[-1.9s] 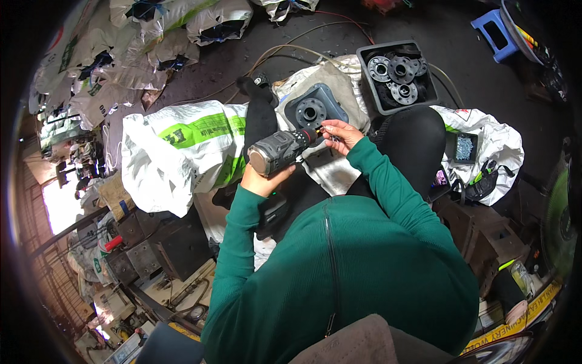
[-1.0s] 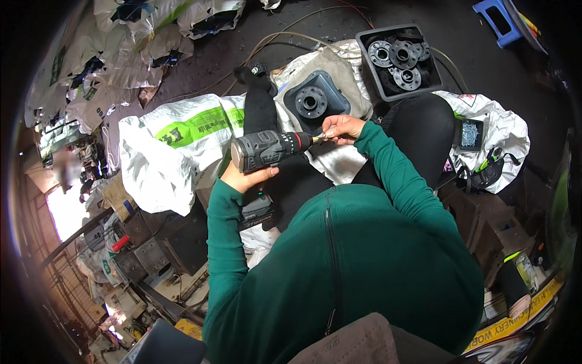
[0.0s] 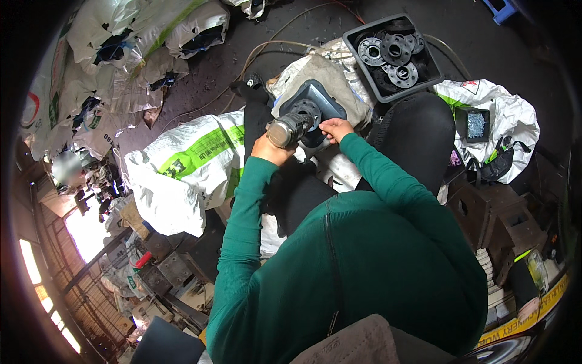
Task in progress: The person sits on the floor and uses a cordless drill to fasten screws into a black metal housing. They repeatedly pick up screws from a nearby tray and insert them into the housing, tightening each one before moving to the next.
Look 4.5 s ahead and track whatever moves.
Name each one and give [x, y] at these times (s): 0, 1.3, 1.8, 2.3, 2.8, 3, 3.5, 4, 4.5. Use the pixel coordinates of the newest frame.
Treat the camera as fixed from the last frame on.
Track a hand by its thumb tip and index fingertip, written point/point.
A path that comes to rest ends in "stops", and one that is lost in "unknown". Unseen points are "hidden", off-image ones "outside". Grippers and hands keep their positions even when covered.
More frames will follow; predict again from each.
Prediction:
grey cordless drill: [289, 128] [288, 142] [282, 148] [284, 154] [273, 141] [269, 124] [271, 120] [274, 118] [277, 122]
left hand: [294, 147]/[286, 129] [294, 174]/[284, 151] [297, 182]/[285, 162] [294, 179]/[286, 155] [287, 167]/[276, 147] [282, 148]/[271, 131] [282, 139]/[272, 123] [282, 133]/[272, 115] [281, 133]/[275, 116]
right hand: [319, 126]/[321, 126] [333, 118]/[324, 115] [327, 125]/[316, 120] [324, 126]/[313, 124] [326, 117]/[319, 113] [328, 115]/[321, 115] [323, 114]/[322, 112] [313, 119]/[319, 114] [313, 120]/[318, 114]

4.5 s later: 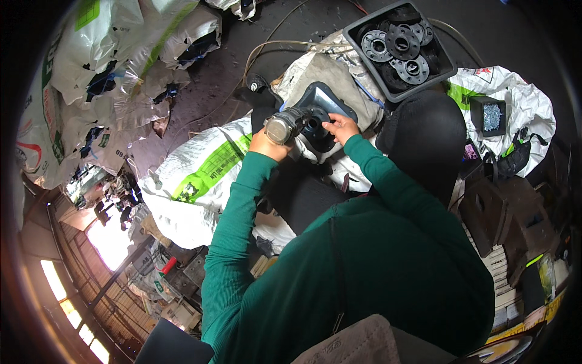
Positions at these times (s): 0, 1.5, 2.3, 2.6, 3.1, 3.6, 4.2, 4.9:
grey cordless drill: [286, 126] [316, 207] [328, 208] [328, 208] [328, 208] [328, 208] [341, 204] [335, 202]
black square housing with fitted flange: [322, 116] [274, 224] hidden hidden hidden hidden hidden hidden
black square housing: hidden hidden hidden [157, 251] [322, 117] stops
round black flange with holes: [402, 43] [402, 43] [402, 43] [402, 43] [402, 43] [399, 33] [320, 92] [319, 104]
left hand: [289, 145]/[281, 127] [311, 251]/[305, 238] [198, 176]/[200, 176] [179, 271]/[179, 267] [319, 137]/[332, 125] [330, 194]/[326, 180] [329, 238]/[319, 214] [327, 234]/[315, 210]
right hand: [322, 124]/[327, 116] [277, 216]/[276, 214] [341, 170]/[338, 169] [325, 162]/[323, 162] [435, 57]/[430, 51] [410, 40]/[418, 42] [333, 87]/[339, 83] [326, 94]/[332, 87]

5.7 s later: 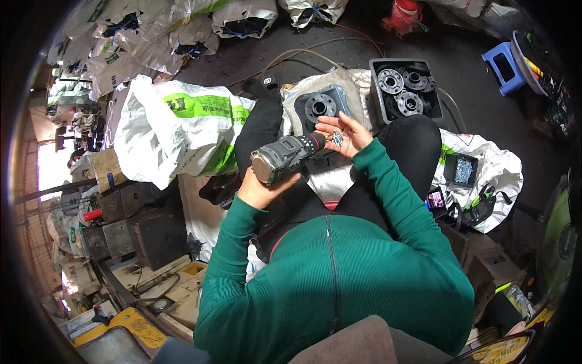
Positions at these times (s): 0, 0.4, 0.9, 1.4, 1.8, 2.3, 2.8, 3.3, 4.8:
grey cordless drill: [282, 157] [267, 157] [260, 162] [260, 166] [264, 118] [273, 105] [267, 102] [262, 102] [276, 126]
handful of small silver screws: [336, 138] [337, 140] [339, 146] hidden hidden hidden hidden hidden [343, 116]
left hand: [297, 179]/[288, 158] [284, 178]/[274, 158] [276, 182]/[269, 164] [276, 185]/[272, 164] [277, 132]/[270, 112] [286, 117]/[281, 101] [281, 115]/[278, 100] [276, 114]/[276, 103] [299, 140]/[288, 117]
right hand: [342, 113]/[320, 120] [330, 127]/[321, 126] [326, 136]/[320, 135] [325, 137]/[317, 139] [340, 113]/[339, 117] [325, 110]/[328, 114] [322, 103]/[323, 107] [318, 103]/[321, 107] [347, 97]/[332, 100]

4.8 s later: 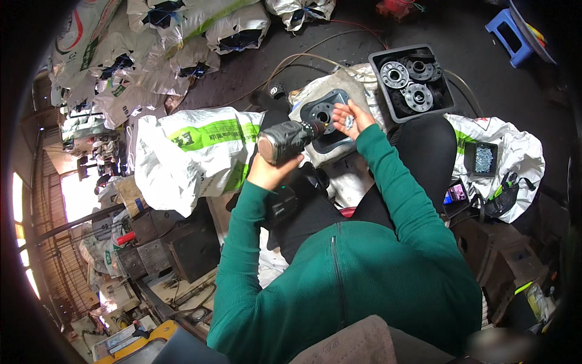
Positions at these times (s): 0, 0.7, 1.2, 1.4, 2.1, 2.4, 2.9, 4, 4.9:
grey cordless drill: [284, 142] [279, 152] [283, 154] [279, 154] [268, 153] [267, 154] [264, 156] [273, 139] [290, 131]
handful of small silver screws: [349, 122] [346, 132] [340, 137] [343, 137] [341, 138] [340, 139] [342, 141] hidden hidden
left hand: [302, 161]/[289, 139] [298, 174]/[286, 152] [299, 178]/[290, 151] [295, 178]/[284, 153] [285, 176]/[273, 154] [283, 177]/[272, 156] [280, 180]/[271, 163] [286, 158]/[277, 140] [295, 148]/[293, 131]
right hand: [350, 101]/[336, 107] [344, 113]/[329, 117] [341, 114]/[321, 118] [340, 114]/[324, 117] [334, 121]/[324, 122] [330, 127]/[323, 124] [331, 128]/[325, 126] [348, 118]/[344, 121] [338, 122]/[340, 123]

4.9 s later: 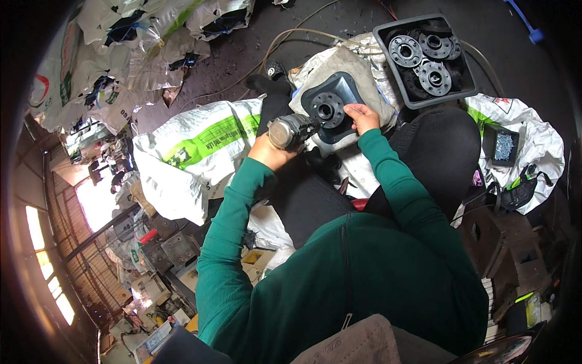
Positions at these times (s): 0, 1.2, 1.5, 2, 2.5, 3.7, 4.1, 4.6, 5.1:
grey cordless drill: [290, 131] [284, 168] [288, 165] [283, 162] [289, 163] [302, 125] [307, 130] [299, 132] [300, 167]
handful of small silver screws: hidden [357, 121] [348, 128] [345, 129] [344, 130] hidden hidden hidden [352, 140]
left hand: [298, 150]/[293, 130] [306, 189]/[295, 168] [310, 186]/[295, 163] [303, 183]/[291, 161] [307, 179]/[295, 157] [302, 150]/[299, 128] [305, 151]/[301, 132] [307, 159]/[302, 137] [311, 191]/[304, 167]
right hand: [344, 108]/[347, 108] [354, 109]/[346, 99] [344, 116]/[331, 105] [340, 111]/[331, 109] [339, 111]/[331, 111] [331, 119]/[333, 122] [331, 121]/[331, 123] [332, 115]/[335, 118] [352, 112]/[332, 124]

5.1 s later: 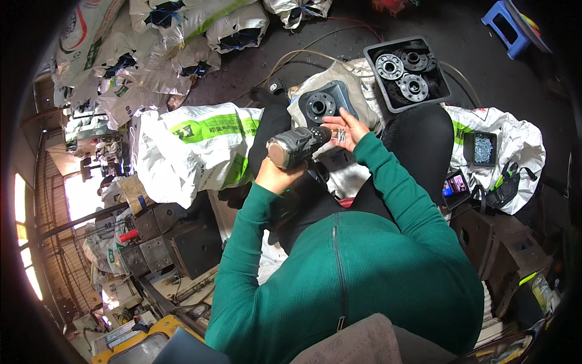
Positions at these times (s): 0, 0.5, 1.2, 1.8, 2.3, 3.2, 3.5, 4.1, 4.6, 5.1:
grey cordless drill: [294, 147] [275, 147] [271, 141] [288, 102] [293, 103] [304, 137] [293, 222] stops
black square housing: [326, 107] [326, 107] [326, 107] [326, 112] [324, 115] [343, 99] [279, 106] [264, 204] stops
round black flange with holes: [319, 106] [319, 106] [319, 106] [319, 112] [318, 112] [336, 105] [278, 130] hidden hidden [248, 206]
left hand: [302, 169]/[297, 148] [288, 169]/[281, 147] [282, 165]/[278, 146] [295, 121]/[292, 103] [294, 120]/[294, 103] [299, 158]/[298, 133] [311, 218]/[308, 197] [220, 192]/[214, 180] [212, 152]/[210, 152] [131, 194]/[125, 190]
right hand: [342, 109]/[324, 120] [329, 123]/[324, 121] [328, 120]/[321, 117] [332, 113]/[333, 115] [324, 115]/[329, 114] [342, 104]/[346, 105] [289, 122]/[289, 114] [252, 171]/[251, 173] [316, 161]/[315, 164] [313, 166]/[311, 166]

